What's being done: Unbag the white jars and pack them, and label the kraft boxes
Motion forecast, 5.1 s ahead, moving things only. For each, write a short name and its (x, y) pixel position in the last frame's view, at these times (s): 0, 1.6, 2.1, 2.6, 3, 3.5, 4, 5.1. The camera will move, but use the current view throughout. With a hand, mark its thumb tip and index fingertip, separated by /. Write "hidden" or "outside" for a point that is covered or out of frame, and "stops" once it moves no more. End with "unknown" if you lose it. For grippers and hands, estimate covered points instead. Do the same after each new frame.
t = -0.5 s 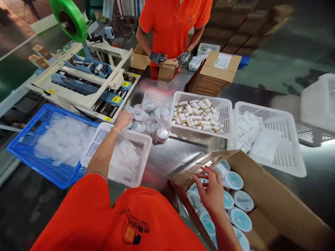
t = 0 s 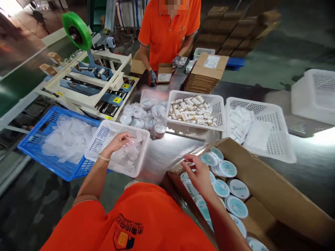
clear plastic bag: (131, 148) (206, 167) (207, 151) (201, 156) (196, 152) (176, 140) (144, 86) hidden
white round jar: hidden (242, 206) (255, 187) (214, 160) (199, 153) (177, 138) (145, 90) hidden
left hand: (134, 141)/(130, 142) (196, 174)/(204, 177) (192, 155)/(203, 153) (194, 159)/(202, 154) (188, 148)/(196, 135) (175, 135)/(185, 123) (151, 89)/(156, 82) (131, 136)/(128, 137)
right hand: (181, 161)/(182, 157) (233, 189)/(237, 188) (249, 194)/(254, 189) (208, 170)/(219, 153) (199, 161)/(206, 150) (189, 144)/(199, 128) (203, 160)/(211, 155) (173, 159)/(173, 156)

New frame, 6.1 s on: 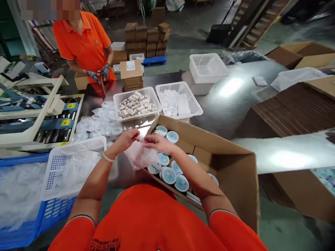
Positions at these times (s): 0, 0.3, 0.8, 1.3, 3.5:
clear plastic bag: (141, 154) (139, 136) (126, 135) (122, 142) hidden
left hand: (137, 137)/(135, 137) (145, 140)/(137, 140) (119, 139)/(123, 135) (116, 142)/(121, 138) unknown
right hand: (146, 142)/(146, 142) (144, 138)/(148, 140) (168, 132)/(171, 135) (168, 134)/(174, 136) (131, 144)/(135, 136)

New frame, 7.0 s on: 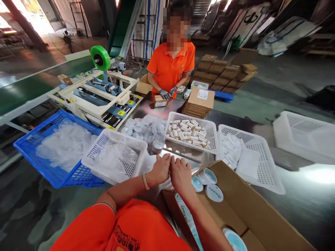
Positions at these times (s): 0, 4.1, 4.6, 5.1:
white round jar: hidden hidden (234, 190) (175, 169)
left hand: (166, 170)/(174, 161) (152, 167)/(159, 168) (154, 165)/(162, 165) (162, 171)/(168, 163)

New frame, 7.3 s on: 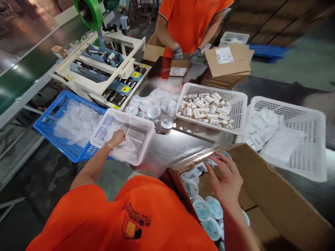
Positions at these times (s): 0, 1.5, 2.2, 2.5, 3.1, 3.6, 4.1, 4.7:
clear plastic bag: (124, 139) (164, 144) (168, 149) (168, 148) (168, 146) (168, 85) (170, 98) hidden
white round jar: hidden (217, 175) (241, 159) (181, 150) (169, 144) (168, 87) (169, 99) hidden
left hand: (126, 138)/(125, 138) (153, 149)/(163, 143) (157, 150)/(165, 145) unknown
right hand: (207, 160)/(207, 156) (225, 160)/(225, 169) (237, 158)/(242, 158) (179, 162)/(188, 147) (182, 148)/(185, 138) (205, 157)/(208, 151) (212, 165)/(216, 162) (185, 158)/(186, 152)

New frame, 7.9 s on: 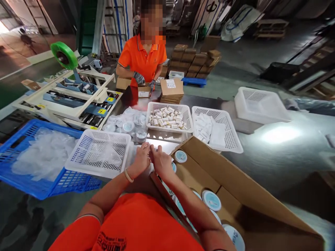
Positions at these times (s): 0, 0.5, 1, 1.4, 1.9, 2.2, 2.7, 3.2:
white round jar in clear bag: (151, 159) (146, 146) (143, 136) (140, 129) stops
clear plastic bag: hidden hidden hidden hidden (106, 152) (118, 149) (147, 147) (157, 152)
right hand: (154, 156)/(151, 145) (173, 151)/(178, 144) (175, 155)/(179, 151) (178, 158)/(184, 155) (166, 157)/(169, 152) (152, 159)/(154, 152) (153, 164)/(155, 147) (172, 157)/(171, 165)

